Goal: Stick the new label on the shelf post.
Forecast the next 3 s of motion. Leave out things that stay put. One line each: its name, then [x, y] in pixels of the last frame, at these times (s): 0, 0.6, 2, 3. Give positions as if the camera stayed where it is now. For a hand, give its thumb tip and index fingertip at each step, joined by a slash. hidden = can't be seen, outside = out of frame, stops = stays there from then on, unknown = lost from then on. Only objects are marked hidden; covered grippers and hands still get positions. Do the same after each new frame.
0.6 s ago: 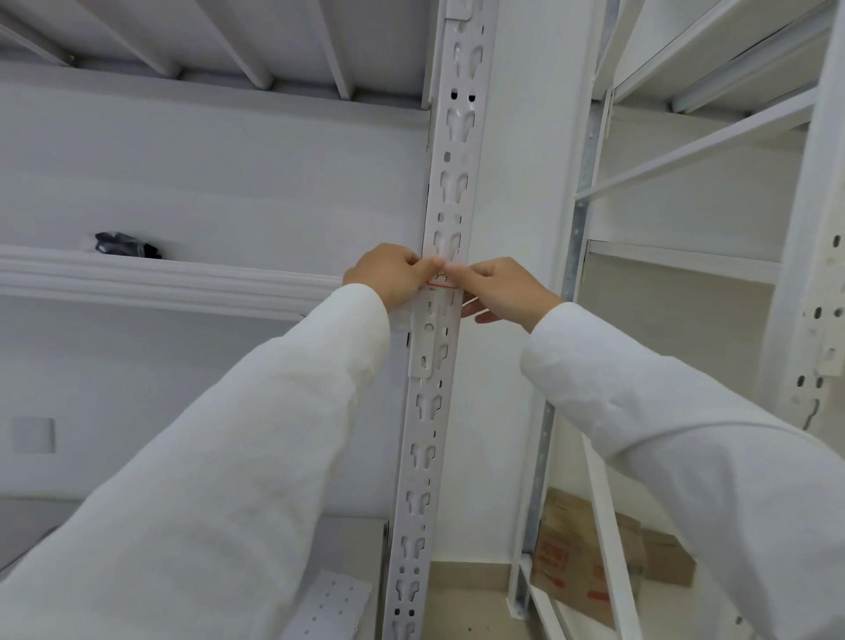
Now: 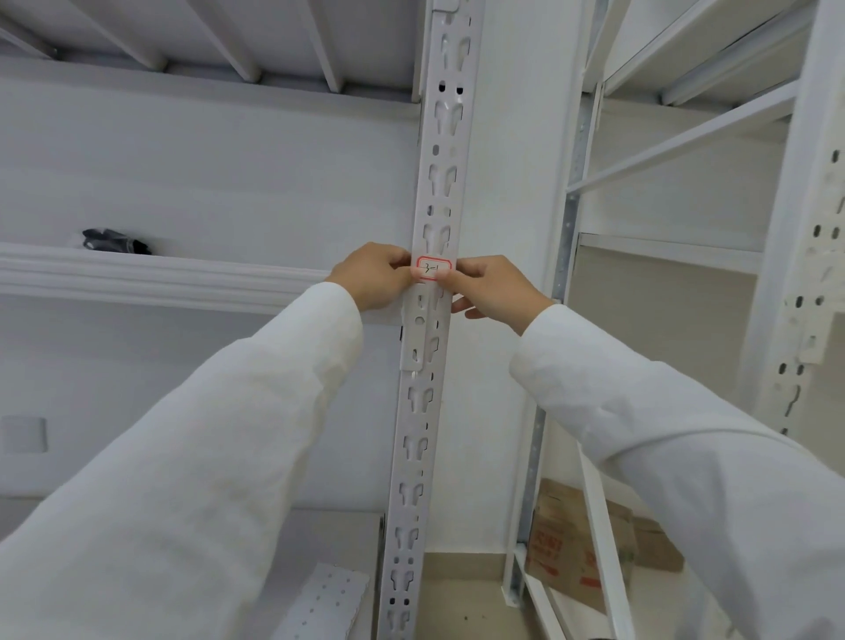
left hand: [423, 266]/[422, 273] [431, 269]/[419, 275] [400, 258]/[412, 283] [404, 258]/[412, 273]
right hand: [435, 270]/[429, 273] [428, 272]/[438, 285] [409, 259]/[429, 274] [441, 256]/[435, 262]

